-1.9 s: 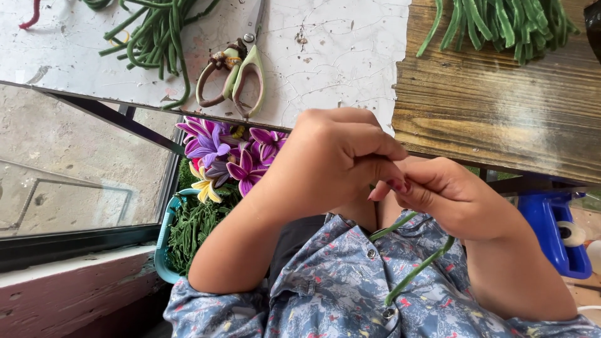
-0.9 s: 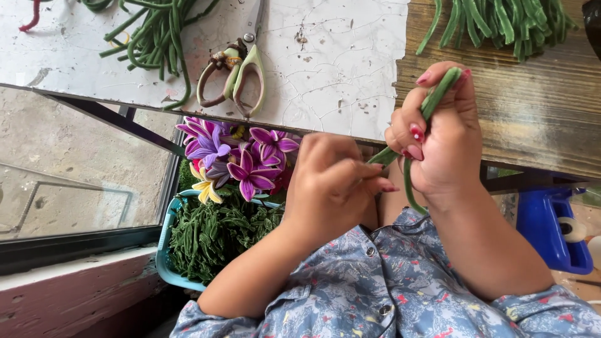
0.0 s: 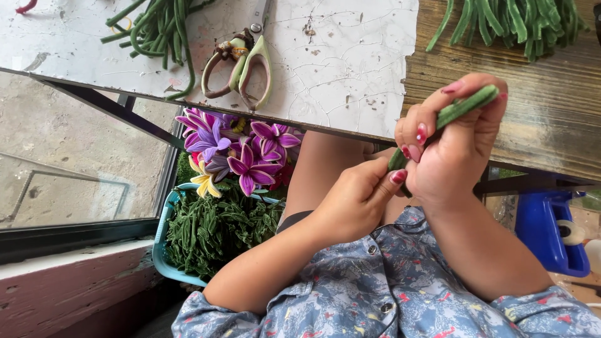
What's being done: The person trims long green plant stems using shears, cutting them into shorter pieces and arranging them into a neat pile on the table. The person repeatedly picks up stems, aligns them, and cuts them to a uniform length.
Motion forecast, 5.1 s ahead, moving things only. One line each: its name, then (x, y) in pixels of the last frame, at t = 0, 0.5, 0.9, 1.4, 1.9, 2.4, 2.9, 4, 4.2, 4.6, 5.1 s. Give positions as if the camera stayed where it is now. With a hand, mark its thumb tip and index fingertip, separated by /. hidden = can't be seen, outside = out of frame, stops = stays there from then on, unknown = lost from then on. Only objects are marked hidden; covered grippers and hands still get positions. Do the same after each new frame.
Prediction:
scissors with pale green handles: (248, 51) (248, 51) (248, 51) (269, 48) (384, 197) (365, 177) (355, 173) (255, 51) (241, 25) (218, 38) (218, 38)
bunch of long green stems: (434, 127) (412, 140) (405, 139) (406, 111) (421, 81) (401, 109) (380, 133) hidden hidden hidden hidden
pile of short green stems: (515, 21) (515, 21) (515, 21) (515, 21) (515, 21) (515, 21) (515, 21) (515, 21) (499, 22) (425, 2) outside
left hand: (403, 172)/(400, 186) (388, 200)/(382, 219) (366, 179)/(359, 196) (272, 89)/(246, 30) (373, 261)/(408, 178) (349, 234)/(403, 165) (358, 233)/(380, 165) (234, 81)/(246, 83) (226, 58)/(229, 48) outside/(352, 7) (385, 18)/(373, 26)
right hand: (479, 92)/(453, 98) (419, 96)/(409, 109) (415, 127)/(392, 155) (406, 110)/(405, 129) (424, 80)/(418, 94) (406, 111)/(402, 103) (380, 146)/(378, 129) outside outside (418, 15)/outside (403, 55)/(412, 1)

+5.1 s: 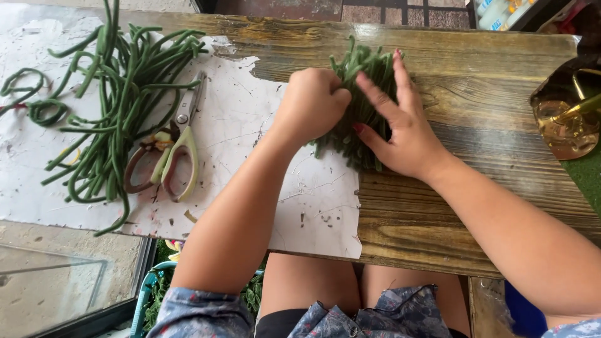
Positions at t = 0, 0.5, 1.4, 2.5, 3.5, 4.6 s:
pile of short green stems: (361, 105) (375, 101) stops
small bunch of short green stems: hidden (296, 30) (413, 79) (468, 137) (409, 98) (390, 102)
left hand: (337, 96)/(326, 105) (297, 22)/(304, 20) (377, 87)/(404, 57) (406, 124)/(399, 120) (370, 88)/(366, 79) (351, 52)/(354, 65)
right hand: (357, 129)/(357, 84) (360, 128)/(351, 99) (408, 96)/(432, 88) (468, 148)/(474, 150) (414, 115)/(403, 87) (396, 117)/(380, 114)

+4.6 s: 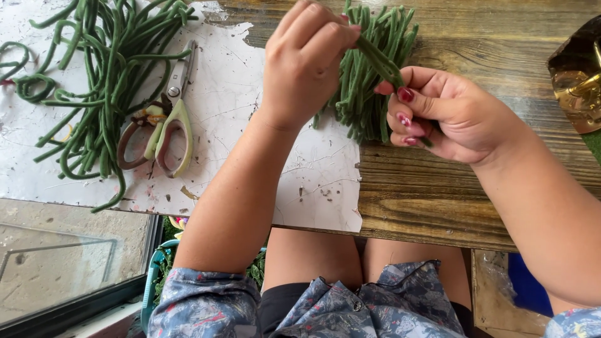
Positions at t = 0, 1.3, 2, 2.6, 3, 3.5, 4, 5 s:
small bunch of short green stems: (393, 79) (390, 102) (401, 95) (402, 93) (400, 68) (413, 75) (420, 77) (410, 76)
left hand: (348, 22)/(351, 38) (377, 100)/(372, 109) (395, 80)/(382, 86) (396, 97)/(383, 99) (395, 64)/(377, 91) (403, 77)/(403, 57) (410, 91)/(420, 68) (387, 89)/(410, 60)
right hand: (399, 96)/(382, 93) (407, 105)/(399, 103) (412, 96)/(402, 93) (413, 98)/(407, 96) (402, 84)/(395, 77) (414, 83)/(406, 78) (412, 94)/(405, 79) (411, 71)/(415, 66)

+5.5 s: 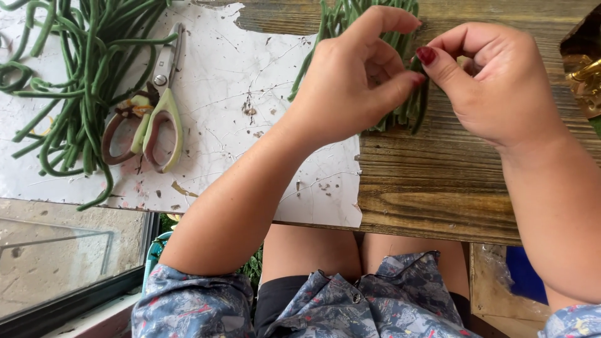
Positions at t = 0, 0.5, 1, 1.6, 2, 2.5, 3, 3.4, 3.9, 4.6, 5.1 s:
small bunch of short green stems: (420, 70) (412, 75) (416, 74) (406, 75) (406, 80) (405, 78) (418, 69) (433, 85) (452, 86) (489, 61) (498, 55)
left hand: (400, 81)/(412, 36) (380, 97)/(424, 35) (396, 89)/(410, 86) (400, 93)/(374, 112) (399, 100)/(364, 113) (409, 100)/(371, 118) (436, 84)/(443, 94) (430, 112)/(403, 142) (423, 125)/(394, 154) (425, 74)/(442, 47) (427, 82)/(426, 82)
right hand: (421, 52)/(423, 58) (412, 64)/(423, 67) (417, 57)/(428, 63) (410, 63)/(423, 69) (410, 69)/(425, 79) (407, 66)/(423, 66) (433, 48)/(444, 53) (439, 65)/(435, 91) (407, 86)/(426, 125) (453, 35)/(434, 68) (459, 45)/(450, 70)

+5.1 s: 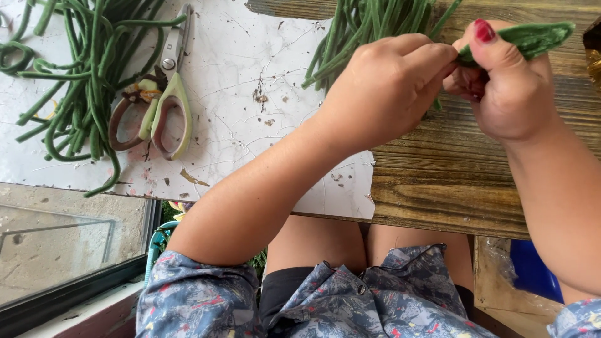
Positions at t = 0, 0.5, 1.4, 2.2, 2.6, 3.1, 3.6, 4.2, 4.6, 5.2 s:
small bunch of short green stems: (518, 42) (504, 44) (507, 49) (470, 50) (499, 34) (490, 30) (522, 18) outside (434, 42) outside
left hand: (443, 69)/(442, 69) (423, 57)/(427, 67) (446, 75)/(432, 84) (417, 71)/(393, 80) (428, 61)/(416, 62) (421, 43)/(428, 38) (444, 48)/(426, 69) (435, 27)/(427, 45) (427, 8)/(415, 45) outside
right hand: (477, 31)/(465, 58) (450, 42)/(452, 77) (474, 21)/(454, 61) (419, 42)/(444, 84) (438, 33)/(429, 75) (448, 20)/(459, 70) (458, 20)/(463, 69) (453, 22)/(430, 40) (406, 83)/(410, 112) (406, 60)/(397, 53)

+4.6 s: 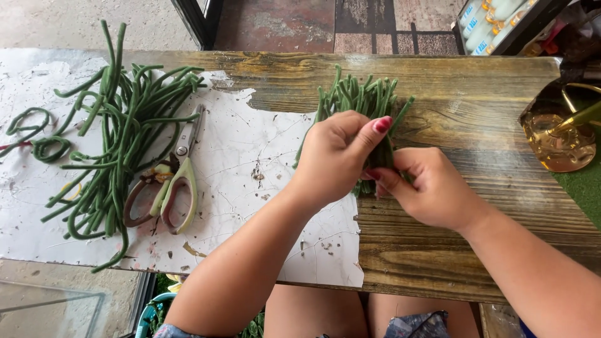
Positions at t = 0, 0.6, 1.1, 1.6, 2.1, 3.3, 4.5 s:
pile of short green stems: (360, 122) (360, 122) (360, 122) (360, 122) (373, 122) stops
small bunch of short green stems: (381, 155) (281, 95) (261, 128) stops
small bunch of short green stems: hidden hidden hidden (316, 107) (308, 95) (314, 106) (412, 112)
left hand: (380, 121)/(378, 143) (282, 66)/(292, 77) (316, 122)/(309, 128) (316, 114)/(309, 120) (290, 115)/(297, 118) (344, 121)/(348, 93) (383, 138)/(380, 143)
right hand: (375, 172)/(381, 194) (372, 154)/(366, 148) (345, 173)/(331, 139) (346, 171)/(344, 150) (360, 153)/(372, 153) (367, 148)/(360, 126) (411, 112)/(396, 108)

